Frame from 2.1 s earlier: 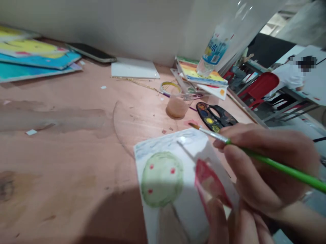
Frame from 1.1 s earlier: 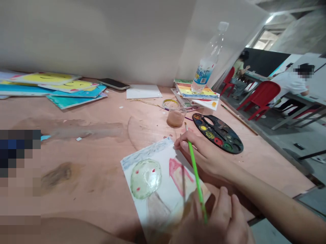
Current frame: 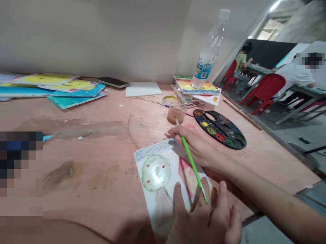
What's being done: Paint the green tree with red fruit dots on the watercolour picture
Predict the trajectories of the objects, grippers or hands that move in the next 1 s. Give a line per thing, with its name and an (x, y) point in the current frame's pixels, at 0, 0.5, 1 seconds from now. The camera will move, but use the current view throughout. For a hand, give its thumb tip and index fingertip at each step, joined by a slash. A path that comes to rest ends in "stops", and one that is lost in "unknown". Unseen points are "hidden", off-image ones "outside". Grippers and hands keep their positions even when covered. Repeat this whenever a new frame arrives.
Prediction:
green paintbrush: (192, 161) (243, 162) hidden
watercolour picture of tree and house: (171, 188) (183, 185) (184, 178)
left hand: (220, 214)/(233, 207) (229, 210)/(231, 199) (231, 205)/(230, 192)
right hand: (174, 137)/(170, 140) (204, 136)/(198, 139) unknown

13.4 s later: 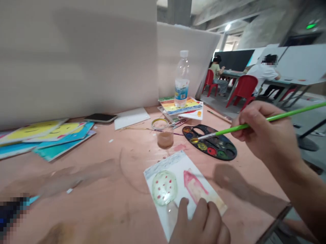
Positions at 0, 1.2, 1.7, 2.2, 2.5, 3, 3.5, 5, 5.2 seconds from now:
green paintbrush: (260, 122) (210, 164) (228, 117) (163, 123) (161, 127) (159, 126) (169, 122) (175, 103) (176, 102)
right hand: (233, 112)/(240, 126) (176, 167)/(193, 178) (187, 119)/(194, 128) (150, 118)/(163, 124) (155, 128)/(160, 132) (153, 124)/(161, 128) (159, 118)/(166, 123) (170, 90)/(170, 103) unknown

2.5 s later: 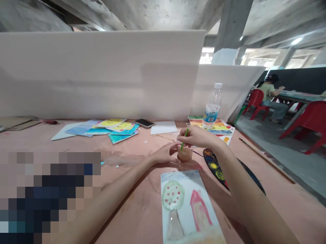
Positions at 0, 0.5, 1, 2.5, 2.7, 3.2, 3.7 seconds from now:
green paintbrush: (184, 141) (183, 140) (192, 138) (200, 124) (201, 124) (203, 123) (204, 123)
left hand: (182, 165)/(186, 146) (191, 162)/(190, 149) stops
right hand: (179, 140)/(182, 145) (178, 137)/(184, 142) (184, 133)/(189, 139) (198, 114)/(196, 124) unknown

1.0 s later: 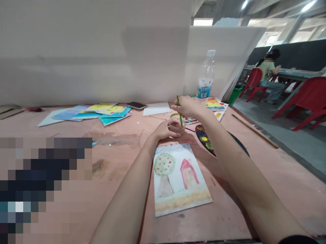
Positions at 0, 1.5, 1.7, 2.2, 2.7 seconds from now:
green paintbrush: (180, 113) (188, 97) (189, 97) (191, 95) (192, 95)
right hand: (172, 108)/(177, 114) (185, 85)/(183, 97) unknown

